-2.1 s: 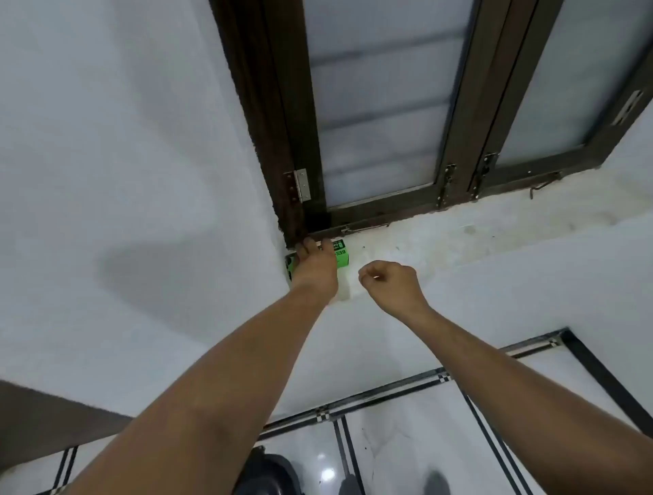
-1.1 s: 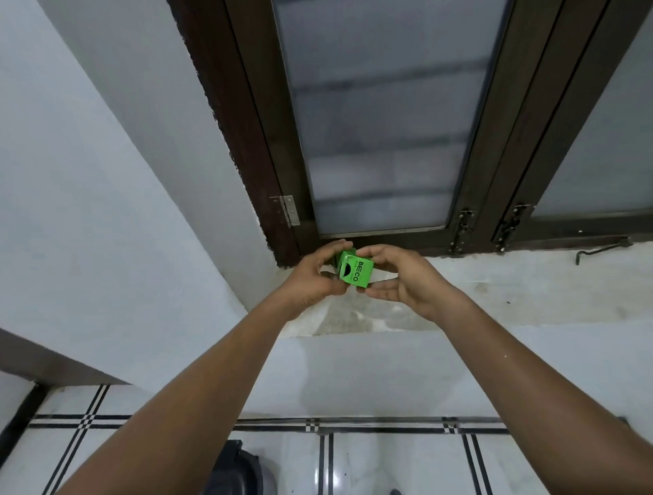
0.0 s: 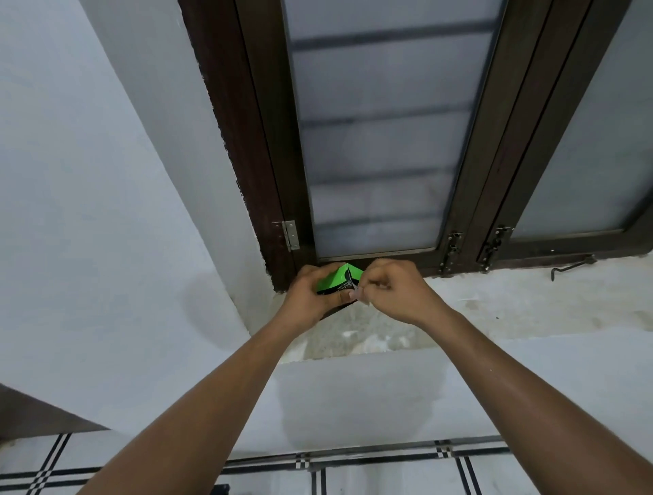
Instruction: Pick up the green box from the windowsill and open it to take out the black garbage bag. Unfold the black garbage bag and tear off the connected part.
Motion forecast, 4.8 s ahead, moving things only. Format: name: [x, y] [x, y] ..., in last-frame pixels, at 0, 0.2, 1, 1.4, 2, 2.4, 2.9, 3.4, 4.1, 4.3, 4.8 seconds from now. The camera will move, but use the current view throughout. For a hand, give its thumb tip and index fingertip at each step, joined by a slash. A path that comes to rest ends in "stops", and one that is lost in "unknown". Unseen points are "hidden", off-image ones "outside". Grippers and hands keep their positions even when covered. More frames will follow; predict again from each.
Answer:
green cardboard box: [339, 280] [334, 281] [360, 265] [337, 259] [332, 299] [293, 303] stops
roll of black garbage bags: hidden hidden hidden [382, 288] [380, 282] [357, 293] [342, 298] [330, 295] [345, 292] stops
left hand: [356, 294]/[345, 266] [355, 300]/[347, 267] [367, 289]/[375, 254] [352, 275]/[344, 239] [352, 275]/[344, 272] [355, 284]/[368, 290] [362, 301]/[365, 296] [350, 293]/[350, 286] [364, 296]/[358, 284] [356, 289]/[358, 284] [357, 291]/[357, 284]
right hand: [358, 290]/[356, 295] [361, 276]/[354, 278] [385, 275]/[374, 272] [380, 276]/[375, 278] [385, 291]/[386, 291] [381, 297]/[380, 284] [370, 288]/[396, 279] [407, 296]/[391, 279] [408, 301]/[390, 286] [411, 301]/[387, 299] [412, 295]/[389, 282]

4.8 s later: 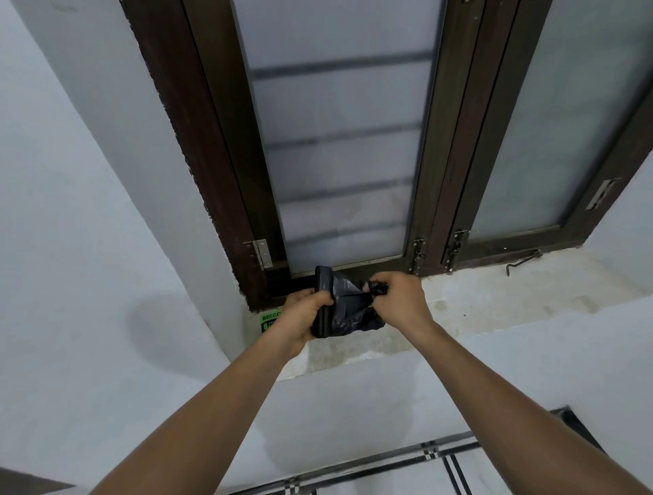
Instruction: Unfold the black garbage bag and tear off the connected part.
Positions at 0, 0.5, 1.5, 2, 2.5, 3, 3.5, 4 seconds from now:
roll of black garbage bags: [323, 301] [322, 298] [323, 308] [321, 312] [317, 303] [316, 297] [324, 306] [308, 294]
black garbage bag: [359, 307] [352, 303] [357, 312] [357, 319] [356, 312] [360, 317] [361, 319] [387, 327]
left hand: [333, 302]/[333, 296] [342, 297]/[337, 292] [341, 295]/[342, 296] [338, 301]/[340, 300] [333, 292]/[335, 287] [332, 281]/[334, 279] [336, 292]/[339, 290] [318, 277]/[320, 275]
right hand: [385, 301]/[363, 290] [354, 297]/[367, 295] [355, 300]/[360, 296] [348, 301]/[351, 295] [348, 294]/[348, 291] [345, 295]/[354, 301] [358, 301]/[358, 300] [351, 297]/[354, 322]

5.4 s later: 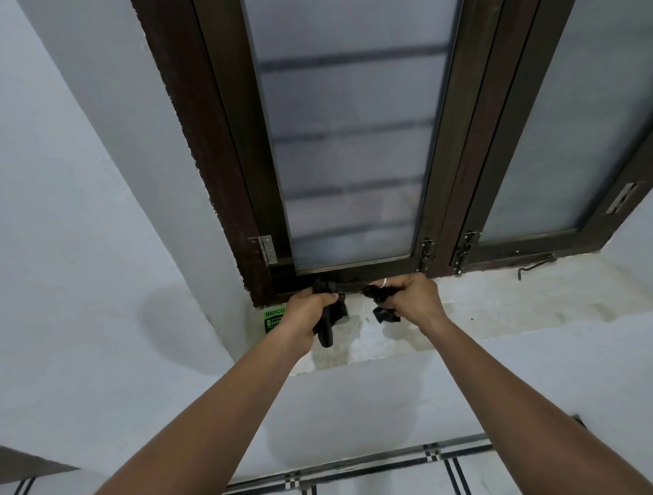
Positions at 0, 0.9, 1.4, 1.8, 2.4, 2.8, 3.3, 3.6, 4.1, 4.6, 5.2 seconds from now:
green cardboard box: [274, 317] [274, 317] [274, 317] [274, 317] [274, 317] [274, 317] [274, 317] [274, 317] [274, 317] [306, 321] [299, 316]
roll of black garbage bags: [323, 313] [327, 315] [327, 317] [328, 318] [330, 316] [337, 305] [339, 290] [342, 283] [334, 283] [363, 290] [317, 272]
black garbage bag: [384, 303] [387, 302] [385, 288] [392, 293] [377, 310] [368, 312] stops
left hand: [337, 298]/[334, 290] [334, 302]/[327, 295] [335, 303]/[326, 296] [337, 306]/[327, 296] [337, 302]/[330, 294] [335, 290]/[322, 282] [314, 290]/[319, 287] [317, 291]/[302, 288] [311, 290]/[312, 278] [329, 304]/[320, 308] [314, 294]/[302, 277]
right hand: [382, 305]/[373, 287] [386, 303]/[383, 313] [382, 294]/[389, 301] [396, 297]/[393, 284] [383, 287]/[375, 279] [348, 311]/[344, 303] [362, 287]/[363, 290] [374, 304]/[364, 275] [353, 290]/[352, 277] [385, 293]/[379, 285] [342, 257]/[329, 267]

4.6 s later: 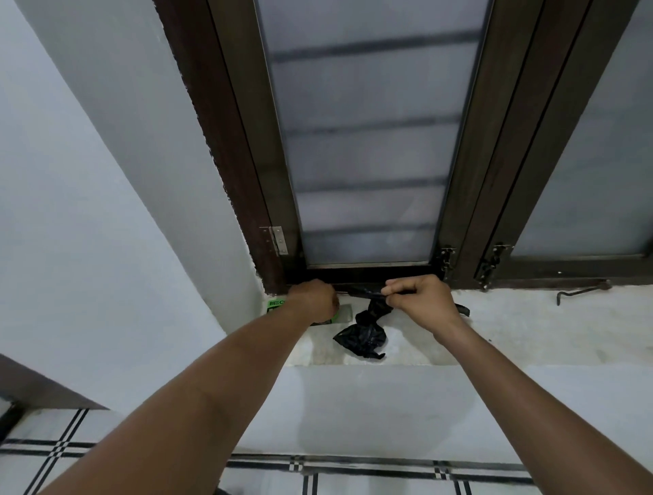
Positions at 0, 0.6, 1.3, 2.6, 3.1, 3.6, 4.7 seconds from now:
green cardboard box: [311, 315] [300, 310] [290, 307] [286, 301] [296, 299] [293, 308] [273, 314]
roll of black garbage bags: [365, 293] [319, 269] hidden hidden hidden hidden hidden
black garbage bag: [369, 324] [369, 324] [369, 324] [369, 324] [369, 324] [369, 324] [338, 322]
left hand: [334, 302]/[327, 304] [316, 289]/[308, 271] [295, 297]/[292, 282] [294, 301]/[282, 279] [282, 266]/[272, 276] [266, 300]/[269, 296] [313, 285]/[314, 288]
right hand: [388, 299]/[382, 290] [346, 256]/[331, 265] [309, 282]/[316, 262] [295, 283]/[289, 268] [302, 312]/[316, 283] [301, 306]/[315, 295] [343, 352]/[340, 335]

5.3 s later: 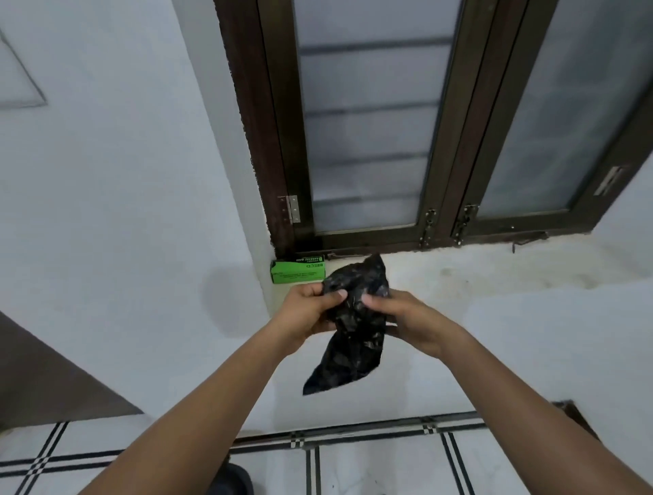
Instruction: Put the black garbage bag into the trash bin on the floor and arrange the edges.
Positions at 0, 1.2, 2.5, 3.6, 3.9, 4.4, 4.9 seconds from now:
left hand: [346, 296]/[346, 298] outside outside outside outside outside outside
right hand: [361, 300]/[353, 297] outside outside outside outside outside outside

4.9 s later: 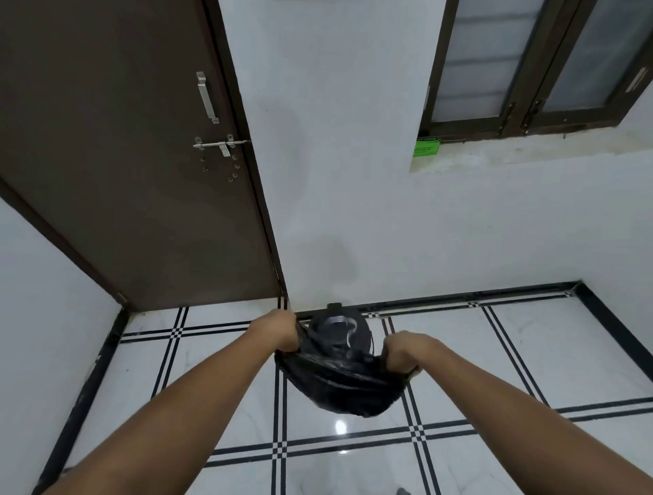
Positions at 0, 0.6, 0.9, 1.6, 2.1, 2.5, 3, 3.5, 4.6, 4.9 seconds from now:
black garbage bag: [342, 379] [316, 351] [299, 316] [298, 309] [318, 305] [335, 313] [336, 322] [337, 339] [337, 323] [338, 328]
left hand: [290, 340]/[286, 331] [274, 341]/[264, 319] [253, 330]/[249, 290] [256, 308]/[252, 274] [283, 315]/[281, 286] [306, 322]/[303, 295] [313, 333]/[312, 312] [319, 345]/[318, 326] [307, 327]/[314, 316] [305, 342]/[313, 332]
right hand: [398, 362]/[394, 366] [360, 345]/[360, 332] [358, 317]/[348, 298] [336, 284]/[338, 286] [347, 301]/[352, 301] [368, 308]/[364, 305] [357, 328]/[357, 313] [352, 345]/[355, 334] [360, 314]/[357, 314] [366, 322]/[363, 319]

